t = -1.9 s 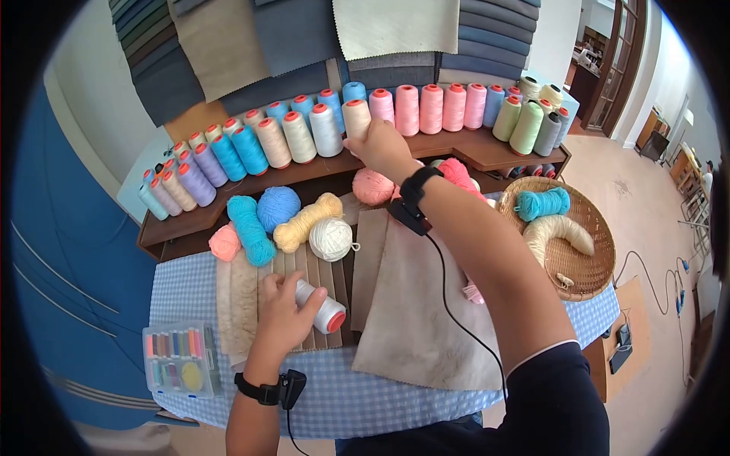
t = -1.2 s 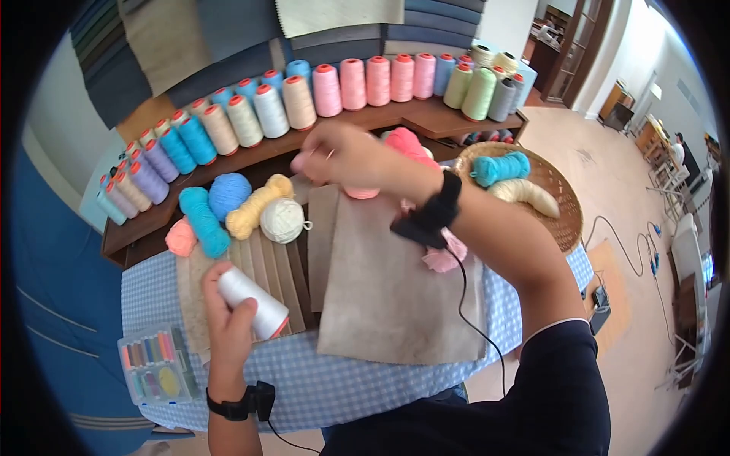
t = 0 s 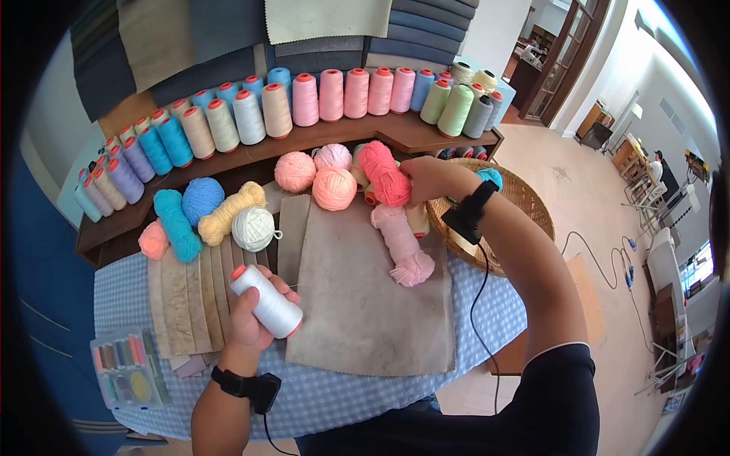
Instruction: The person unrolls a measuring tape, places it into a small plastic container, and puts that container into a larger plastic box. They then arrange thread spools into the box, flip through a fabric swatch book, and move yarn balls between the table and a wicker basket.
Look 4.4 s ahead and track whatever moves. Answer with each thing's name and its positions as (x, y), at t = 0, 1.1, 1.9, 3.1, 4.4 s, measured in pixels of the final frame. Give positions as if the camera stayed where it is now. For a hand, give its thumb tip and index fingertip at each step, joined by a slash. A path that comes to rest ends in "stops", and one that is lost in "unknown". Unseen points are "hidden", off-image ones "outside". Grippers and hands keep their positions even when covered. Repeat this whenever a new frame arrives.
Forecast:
white thread spool: (267, 301) (258, 307) (410, 100) (305, 114) (305, 114)
pale yellow thread spool: (417, 219) (417, 219) (417, 219) (417, 219) (416, 104)
left hand: (250, 289)/(266, 274) (222, 285)/(271, 278) (227, 278)/(278, 261) (239, 286)/(284, 266) (240, 286)/(283, 268)
right hand: (412, 204)/(406, 184) (264, 332)/(238, 273) (405, 94)/(424, 74) (307, 124)/(308, 82) (403, 99)/(424, 74)

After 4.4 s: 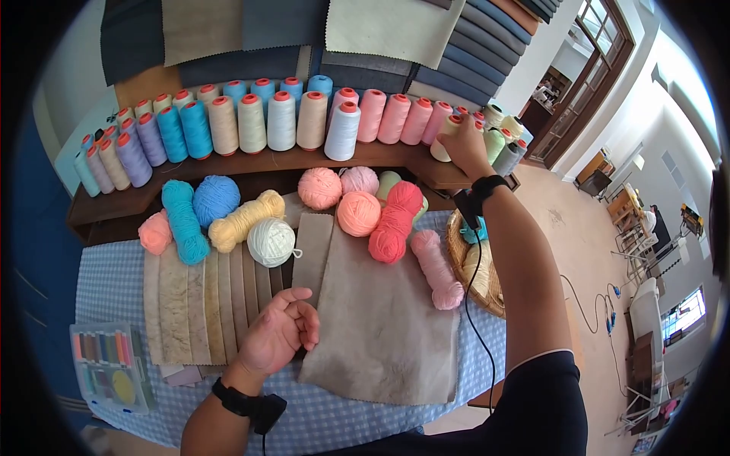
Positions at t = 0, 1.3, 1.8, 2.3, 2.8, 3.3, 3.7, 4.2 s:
pale yellow thread spool: (446, 139) (377, 133) stops
light green thread spool: hidden (401, 213) (405, 205) (409, 194) (387, 299) (445, 145) (445, 138) (453, 135)
light green thread spool: (388, 184) (387, 192) (389, 183) (384, 178) (326, 307) (374, 275) (367, 289) (368, 293)
left hand: (264, 310)/(308, 293) (266, 312)/(309, 293) (268, 312)/(310, 292) (271, 314)/(311, 293) (361, 335)/(343, 288) (394, 291)/(384, 262) (386, 310)/(381, 274) (391, 321)/(382, 280)
right hand: (440, 135)/(463, 113) (403, 213)/(395, 189) (402, 224)/(385, 207) (404, 213)/(384, 165) (394, 327)/(345, 273) (439, 133)/(455, 118) (448, 146)/(459, 115) (440, 157)/(446, 143)

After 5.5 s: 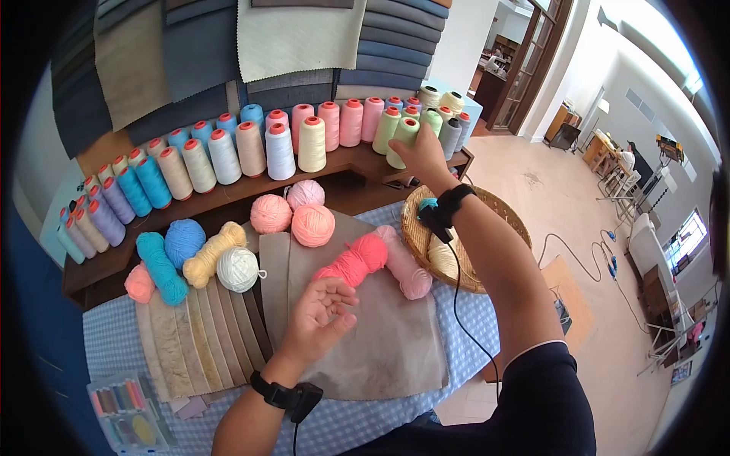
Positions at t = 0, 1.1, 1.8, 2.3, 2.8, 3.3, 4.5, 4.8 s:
white thread spool: (279, 152) (279, 152) (279, 152) (279, 152) (283, 150) (338, 136) stops
pale yellow thread spool: (311, 145) (312, 145) (363, 133) stops
right hand: (392, 142)/(413, 132) (319, 163)/(336, 149) (360, 144)/(372, 139) (345, 160)/(351, 148) (274, 174)/(294, 155) (333, 152)/(351, 144) (396, 335)/(401, 324) (376, 353)/(380, 347)

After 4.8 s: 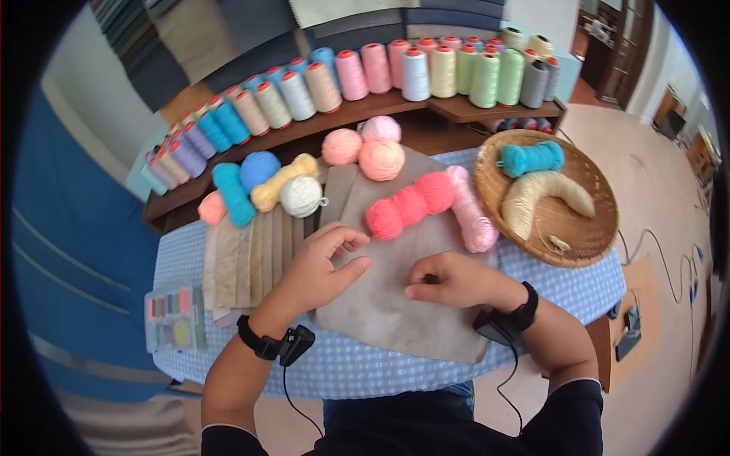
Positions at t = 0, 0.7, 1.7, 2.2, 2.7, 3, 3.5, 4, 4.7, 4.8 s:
peach yarn ball: (381, 160) (390, 159) (555, 209) stops
coral red yarn skein: (411, 205) (411, 205) (411, 205) (411, 205) (411, 205) (411, 205) (411, 205) (421, 187) (562, 174) (559, 175)
long cream yarn skein: (541, 186) (541, 186) (541, 186) (557, 180) (554, 181) (517, 215) stops
left hand: (365, 262)/(365, 242) (394, 172)/(394, 137) (523, 222)/(518, 200) (513, 199)/(518, 180) (499, 189)/(516, 187) (512, 198)/(518, 193) (478, 158)/(468, 141) (425, 212)/(426, 174) (552, 171)/(557, 147) (544, 177)/(548, 162)
right hand: (409, 300)/(419, 295) (417, 286)/(429, 285) stops

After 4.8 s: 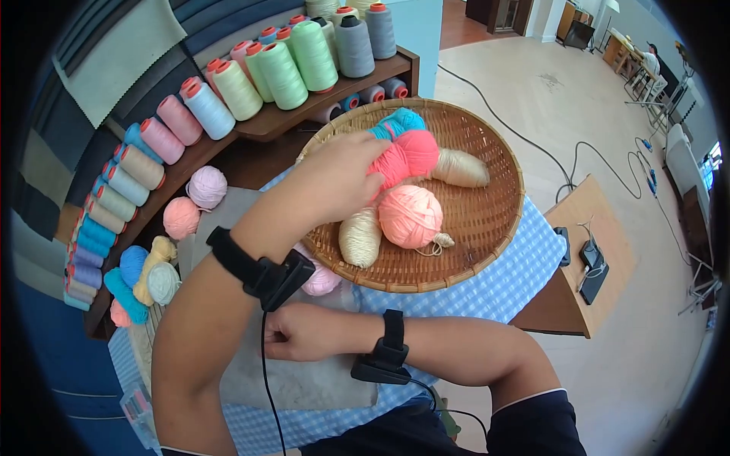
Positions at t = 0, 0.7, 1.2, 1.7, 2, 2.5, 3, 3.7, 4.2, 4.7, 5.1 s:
salmon pink yarn ball: (181, 218) (181, 218) (181, 218) (181, 218) (181, 218) (182, 207) (406, 250) (403, 247) (360, 221) stops
light pink yarn ball: (206, 187) (206, 187) (214, 178) (469, 205) stops
coral red yarn skein: (400, 161) (373, 158) stops
white yarn ball: (163, 282) (163, 282) (163, 282) (163, 282) (163, 282) (163, 282) (163, 282) (163, 282) (163, 288) (267, 240) (465, 239)
left hand: (378, 173)/(384, 145) (193, 196)/(178, 172) (225, 186)/(205, 160) (450, 229)/(478, 188) (284, 184)/(285, 129) (191, 212)/(172, 190) (402, 291)/(429, 219) (389, 274)/(399, 214) (167, 275)/(156, 256) (284, 265)/(267, 186) (464, 278)/(487, 228)
right hand: (264, 355)/(281, 348) (261, 355)/(280, 348) (261, 353)/(280, 347) (268, 353)/(246, 331) (265, 356)/(281, 349) (261, 353)/(281, 350) (265, 346)/(268, 343) (267, 356)/(258, 344) (258, 353)/(278, 352) (264, 350)/(281, 347) (295, 348)/(275, 314)

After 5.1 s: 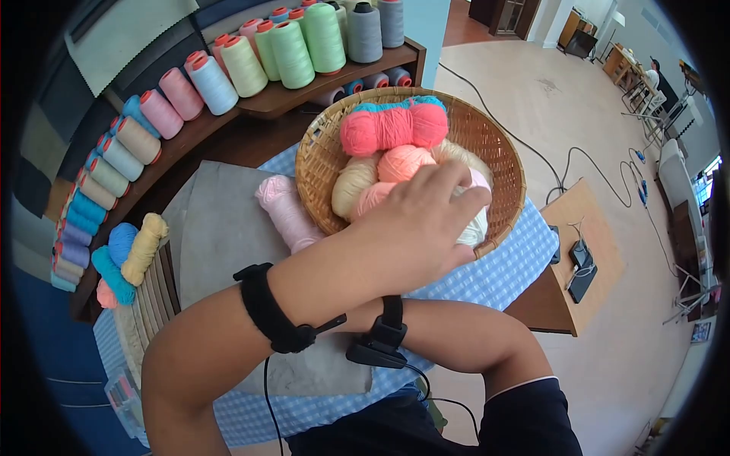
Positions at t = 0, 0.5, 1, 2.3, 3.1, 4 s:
white yarn ball: (469, 221) (452, 222) (429, 228) stops
blue yarn ball: (122, 242) (122, 242) (121, 236) (488, 95) hidden (485, 128)
small peach yarn bundle: (106, 294) (106, 294) (106, 294) (105, 287) (102, 290) (113, 311)
yellow yarn skein: (144, 249) (144, 249) (144, 249) (144, 249) (144, 249) (94, 286)
teal yarn skein: (112, 275) (112, 275) (112, 275) (112, 275) (112, 275) (100, 251)
left hand: (467, 259)/(492, 211) (442, 241)/(452, 191) (132, 231)/(111, 223) (109, 285)/(91, 272) (117, 291)/(106, 283) (107, 299)/(115, 286)
right hand: (290, 330)/(270, 294) (287, 342)/(263, 303) (251, 332)/(272, 333) (466, 130)/(496, 63) (287, 195)/(272, 111) (89, 301)/(92, 293)

